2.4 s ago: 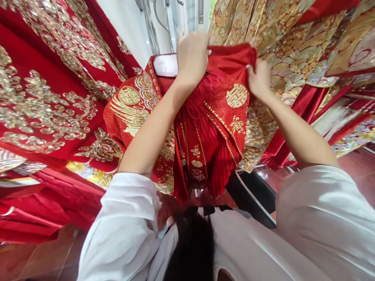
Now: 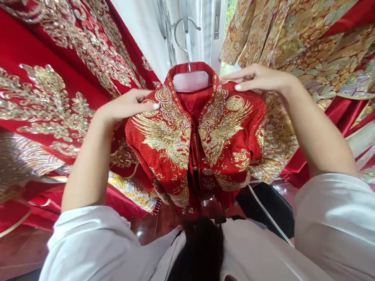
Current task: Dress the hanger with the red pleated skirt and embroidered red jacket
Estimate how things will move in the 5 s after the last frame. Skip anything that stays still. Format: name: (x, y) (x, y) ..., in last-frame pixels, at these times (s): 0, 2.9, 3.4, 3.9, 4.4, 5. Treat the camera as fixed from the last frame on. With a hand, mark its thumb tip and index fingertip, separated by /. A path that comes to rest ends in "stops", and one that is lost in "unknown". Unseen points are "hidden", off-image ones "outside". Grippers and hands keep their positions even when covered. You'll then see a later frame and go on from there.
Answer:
right hand: (235, 80)/(231, 98) (228, 188)/(231, 188) (215, 195)/(217, 188) (212, 194)/(214, 186) (211, 193)/(213, 187) (208, 201)/(210, 209)

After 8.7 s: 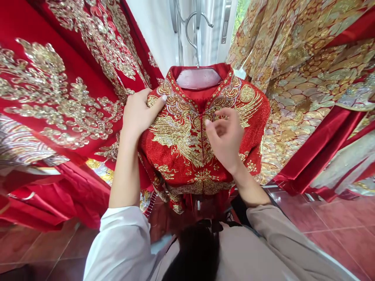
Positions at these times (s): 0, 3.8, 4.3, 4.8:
red jacket with gold embroidery: (200, 137) (268, 227) (261, 220) (268, 221)
red pleated skirt: (200, 203) (197, 139) (196, 140) (197, 142)
left hand: (166, 97)/(154, 108) (199, 178)/(200, 182) (203, 141)/(199, 136) (202, 135)/(199, 131)
right hand: (204, 127)/(209, 120) (225, 212)/(227, 213) (216, 210)/(217, 206) (215, 180)/(214, 176)

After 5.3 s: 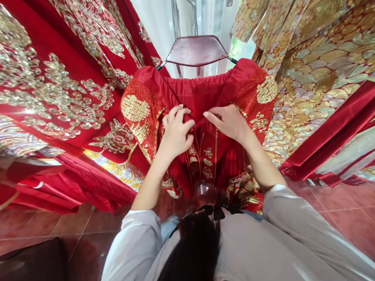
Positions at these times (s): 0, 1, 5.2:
red pleated skirt: (199, 129) (199, 128) (224, 122)
left hand: (190, 137)/(195, 131) (187, 131)/(194, 132) (240, 56)/(227, 60)
right hand: (205, 113)/(208, 120) (195, 141)/(195, 148) (256, 79)/(253, 85)

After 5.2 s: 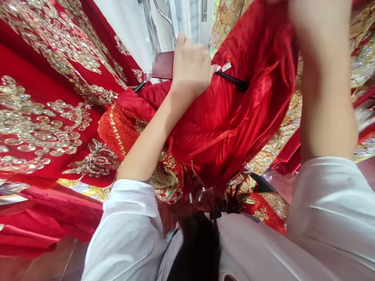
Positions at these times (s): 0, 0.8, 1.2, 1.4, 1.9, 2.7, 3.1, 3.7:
red pleated skirt: (214, 129) (189, 148) (192, 144) (192, 147) (191, 141) (188, 148) (187, 147) (185, 147)
left hand: (221, 68)/(209, 72) (129, 97)/(116, 116) (140, 62)/(122, 82) (146, 75)/(127, 90) (144, 139)/(143, 143) (149, 90)/(139, 101) (138, 83)/(130, 101) (139, 71)/(134, 85)
right hand: (238, 87)/(236, 92) (183, 69)/(192, 76) (182, 73)/(197, 75) (179, 73)/(196, 77) (180, 71)/(197, 75) (225, 74)/(233, 88) (233, 73)/(233, 84) (240, 61)/(241, 79)

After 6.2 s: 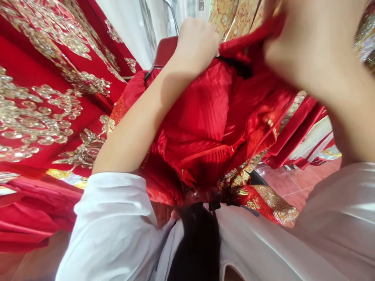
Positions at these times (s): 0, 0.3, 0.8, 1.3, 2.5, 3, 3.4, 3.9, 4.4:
red pleated skirt: hidden (180, 141) (174, 134) (181, 132) (183, 132) (186, 134) (182, 131) (181, 134) (183, 135)
maroon clothes hanger: (176, 52) (159, 53) (173, 54) stops
left hand: (216, 50)/(210, 46) (209, 63)/(202, 56) (137, 70)/(117, 90) (122, 77)/(114, 97) (125, 75)/(120, 97) (141, 96)/(118, 95) (142, 123)/(116, 102) (191, 155)/(188, 156) (185, 173)/(186, 176)

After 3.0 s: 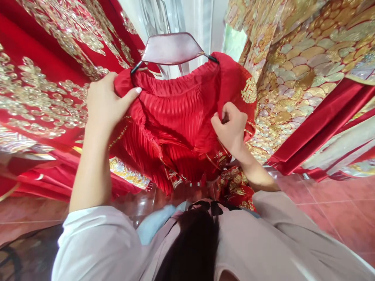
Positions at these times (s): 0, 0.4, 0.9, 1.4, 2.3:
left hand: (141, 90)/(124, 88) (139, 116)/(120, 95) (191, 148)/(189, 149) (184, 164)/(185, 167) (183, 162)/(181, 160)
right hand: (213, 114)/(219, 120) (202, 117)/(207, 121) (210, 148)/(209, 145) (184, 164)/(185, 167) (177, 155)/(176, 160)

